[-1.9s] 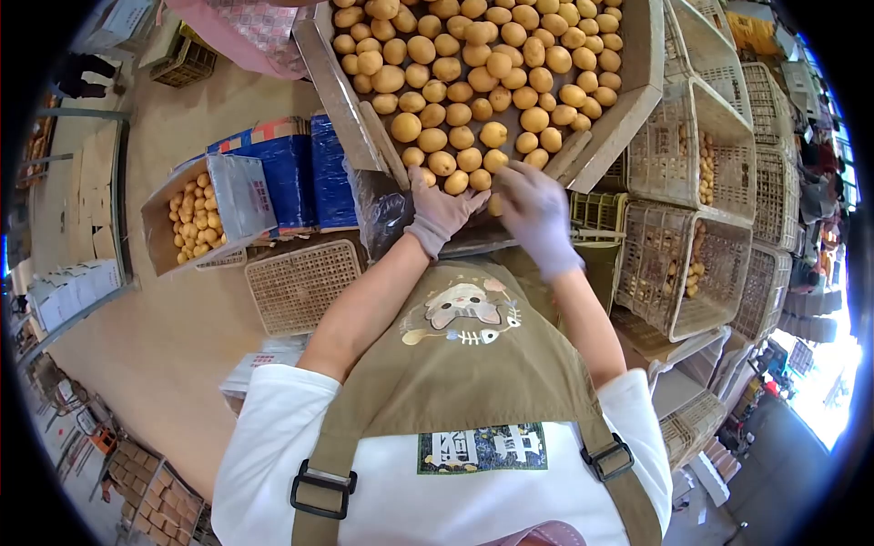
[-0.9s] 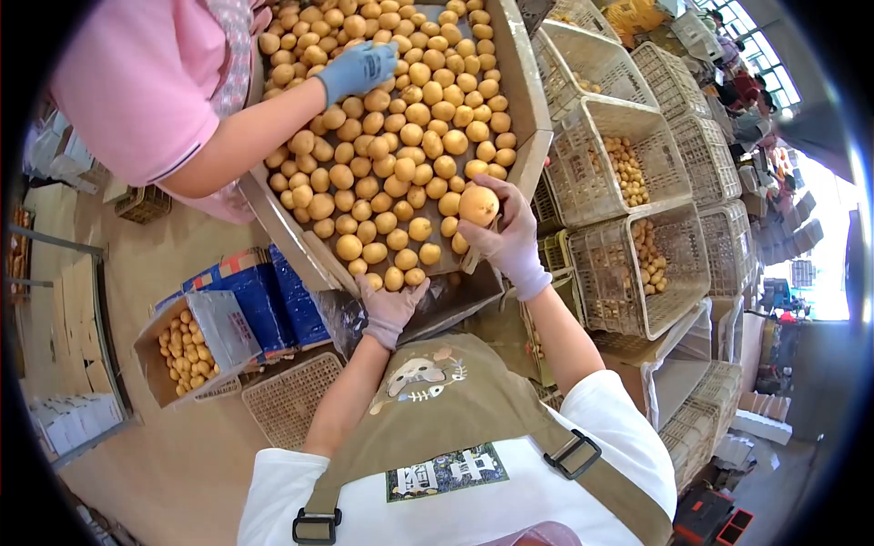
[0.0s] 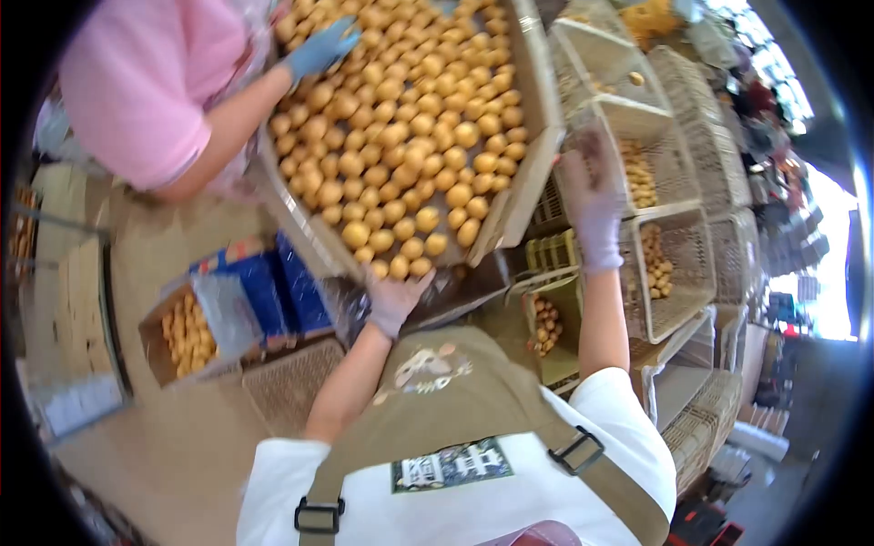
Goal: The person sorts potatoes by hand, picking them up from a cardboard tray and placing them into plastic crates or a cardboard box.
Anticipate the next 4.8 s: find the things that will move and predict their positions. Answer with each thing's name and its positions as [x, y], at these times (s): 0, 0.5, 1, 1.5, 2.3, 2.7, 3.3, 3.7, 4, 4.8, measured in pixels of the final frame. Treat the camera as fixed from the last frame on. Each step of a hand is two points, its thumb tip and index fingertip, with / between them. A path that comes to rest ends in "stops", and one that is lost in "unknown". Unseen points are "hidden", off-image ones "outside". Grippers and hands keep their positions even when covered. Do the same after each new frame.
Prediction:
oval yellow potato: [355, 235] [355, 235] [355, 235] [355, 235] [355, 235] [355, 235] [397, 243] [424, 248] [649, 297] hidden
left hand: [364, 256]/[398, 240] [368, 255]/[392, 249] [367, 252]/[403, 237] [370, 255]/[405, 240] [371, 262]/[392, 254] [359, 259]/[388, 250] [383, 271]/[399, 254] [371, 260]/[403, 246] [375, 255]/[409, 243] [365, 248]/[404, 244]
right hand: [563, 156]/[585, 127] [425, 248]/[420, 228] [441, 243]/[432, 226] [385, 221]/[391, 201] [438, 258]/[440, 234] [432, 262]/[429, 245] [375, 269]/[365, 253] [436, 263]/[434, 221] [644, 300]/[652, 290] [433, 204]/[422, 176]

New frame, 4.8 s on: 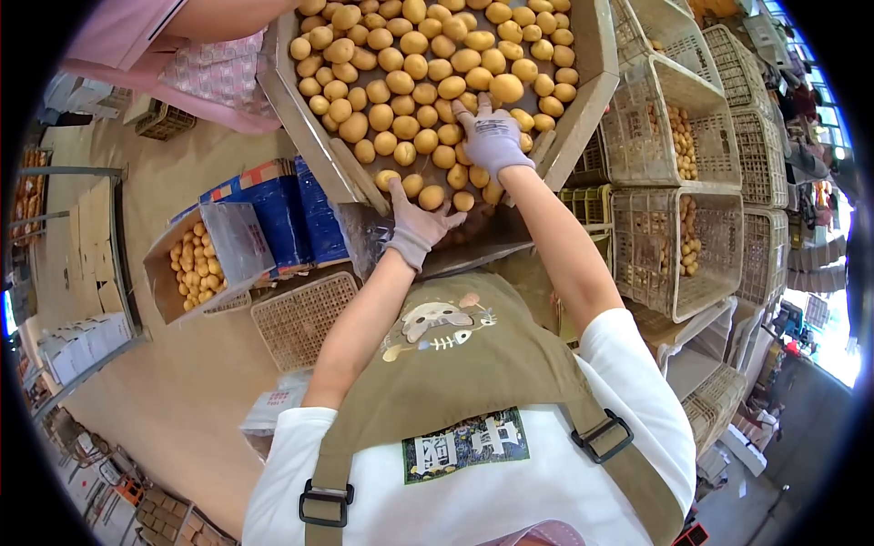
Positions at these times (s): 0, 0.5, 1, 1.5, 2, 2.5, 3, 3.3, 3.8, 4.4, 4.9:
large yellow potato: [507, 87] [507, 87] [507, 87] [507, 87] [512, 117] [608, 186] [711, 375] hidden hidden hidden hidden
right hand: [470, 135]/[460, 104] [487, 110]/[486, 100] [444, 127]/[448, 91] [672, 54]/[687, 28] [508, 128]/[505, 110] [600, 199]/[596, 163] [697, 283]/[695, 272] [479, 231]/[478, 201] [458, 205]/[455, 175] [448, 221]/[436, 195] [512, 120]/[511, 109]

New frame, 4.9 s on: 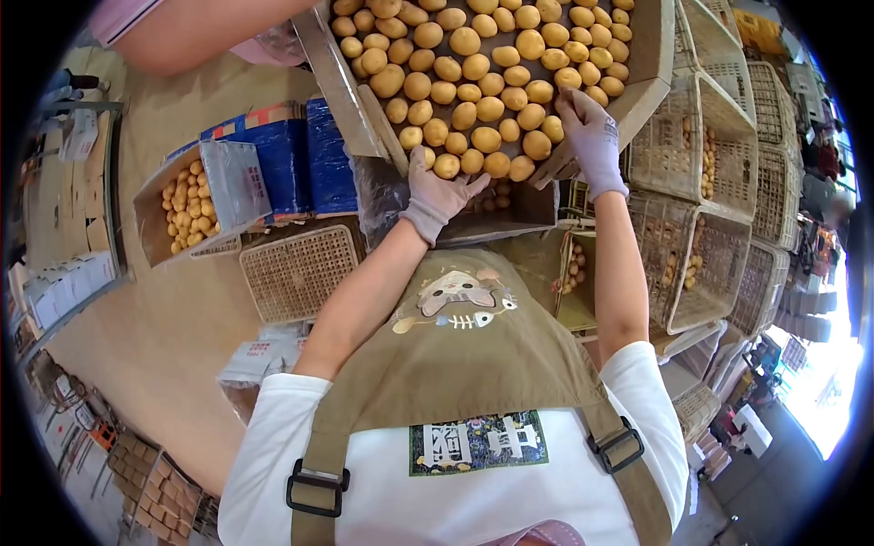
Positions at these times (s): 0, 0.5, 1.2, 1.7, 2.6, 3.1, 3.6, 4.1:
oval yellow potato: [486, 139] [485, 142] [517, 163] [527, 151] hidden hidden hidden hidden
round yellow potato: hidden hidden [499, 21] [499, 21] [499, 21] [499, 21] [493, 30] [657, 161]
left hand: [417, 141]/[457, 135] [416, 141]/[463, 133] [416, 139]/[463, 132] [424, 144]/[461, 137] [437, 151]/[455, 152] [411, 141]/[448, 143] stops
right hand: [563, 103]/[562, 91] [485, 149]/[490, 116] [506, 179]/[521, 145] [513, 164]/[537, 132] [501, 163]/[506, 129] [490, 167]/[490, 133] [492, 57]/[494, 40] [648, 169]/[617, 130]

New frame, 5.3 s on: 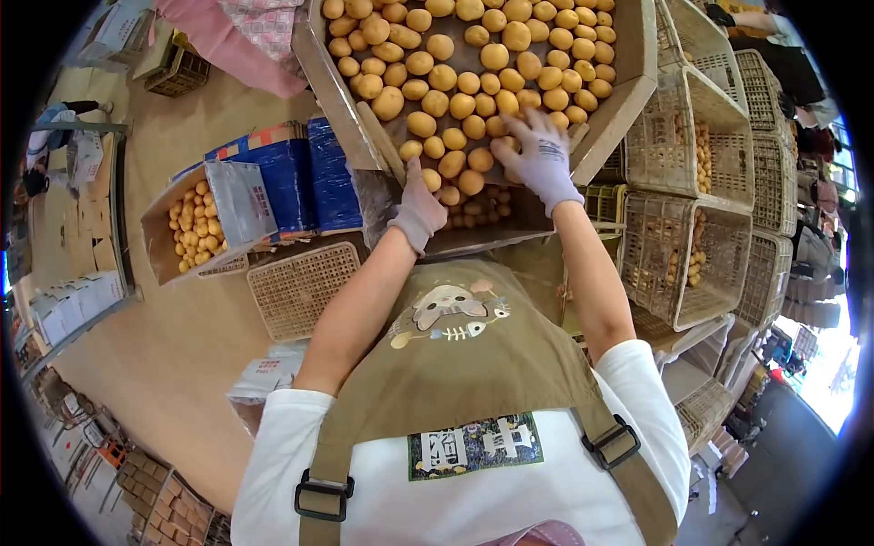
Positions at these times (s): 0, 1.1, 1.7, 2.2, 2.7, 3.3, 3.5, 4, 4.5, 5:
yellow potato: hidden [466, 74] [616, 92] [606, 116] [555, 102] [676, 112] [716, 121] hidden hidden hidden
yellow potato: hidden hidden hidden hidden hidden [505, 95] [505, 95] [518, 112] [696, 383] hidden
left hand: [413, 154]/[433, 161] [403, 151]/[446, 151] [411, 145]/[454, 140] [407, 146]/[451, 143] [433, 160]/[453, 160] [403, 147]/[449, 143] [405, 146]/[453, 144] [404, 149]/[445, 150] [408, 147]/[447, 158] [437, 171]/[443, 166]
right hand: [499, 145]/[511, 118] [465, 93]/[465, 80] [604, 107]/[623, 82] [598, 130]/[612, 95] [553, 104]/[549, 84] [650, 101]/[662, 81] [518, 155]/[518, 131] [509, 116]/[530, 92] [701, 374]/[701, 355] [518, 164]/[529, 133]

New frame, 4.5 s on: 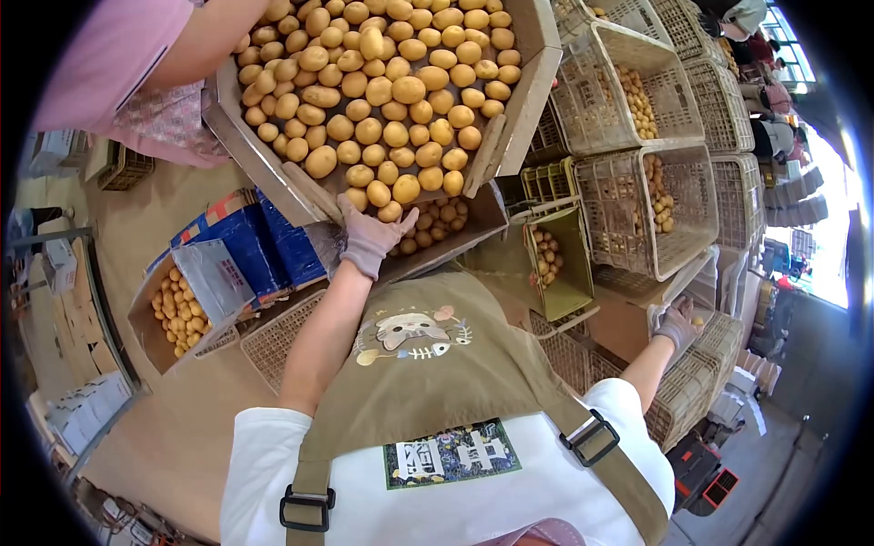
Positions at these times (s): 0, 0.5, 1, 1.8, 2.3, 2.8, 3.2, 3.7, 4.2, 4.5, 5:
large oval yellow potato: [321, 161] [321, 161] [319, 166] [695, 307] hidden hidden hidden hidden hidden hidden hidden
oblong yellow potato: hidden hidden hidden hidden hidden [468, 101] [801, 207] hidden hidden hidden hidden
long yellow potato: hidden hidden hidden hidden hidden hidden hidden hidden hidden [314, 113] [758, 58]
left hand: [340, 190]/[382, 189] [374, 204]/[380, 197] [340, 196]/[387, 179] [344, 191]/[390, 184] [341, 193]/[385, 181] [342, 188]/[383, 173] [341, 190]/[382, 176] [340, 187]/[383, 168] [342, 199]/[376, 184] [347, 192]/[381, 177] [344, 195]/[383, 183]
right hand: [699, 314]/[693, 296] [441, 176]/[445, 143] [329, 175]/[319, 151] [699, 300]/[693, 287] [427, 104]/[431, 83] [461, 119]/[474, 85] [787, 218]/[820, 175] outside [332, 129]/[328, 123] [332, 123]/[320, 108] [730, 75]/[776, 72]

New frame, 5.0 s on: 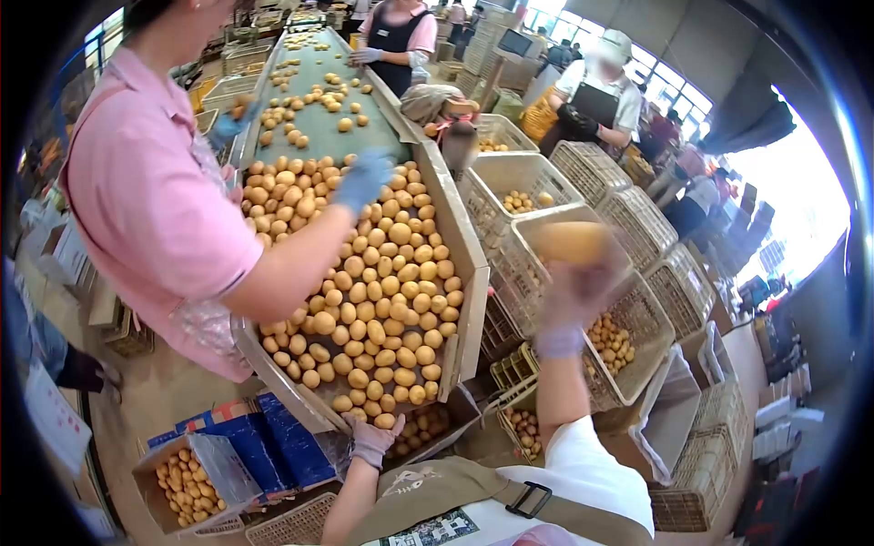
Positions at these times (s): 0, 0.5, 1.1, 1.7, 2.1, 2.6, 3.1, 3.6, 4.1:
small yellow potato: hidden hidden hidden hidden [391, 410] [528, 279] hidden hidden hidden
left hand: [344, 409]/[374, 398] [341, 404]/[376, 390] [342, 408]/[369, 398] [405, 406]/[396, 397] [356, 407]/[370, 390] [346, 407]/[376, 393] [351, 411]/[379, 393] [360, 414]/[381, 398] [359, 409]/[374, 405]
right hand: [554, 271]/[587, 239] [565, 201]/[579, 175] [440, 393]/[433, 374] [417, 400]/[407, 389] [392, 419]/[391, 404] [518, 313]/[521, 297] [408, 384]/[407, 359] [403, 421]/[392, 410] [389, 378]/[383, 358]

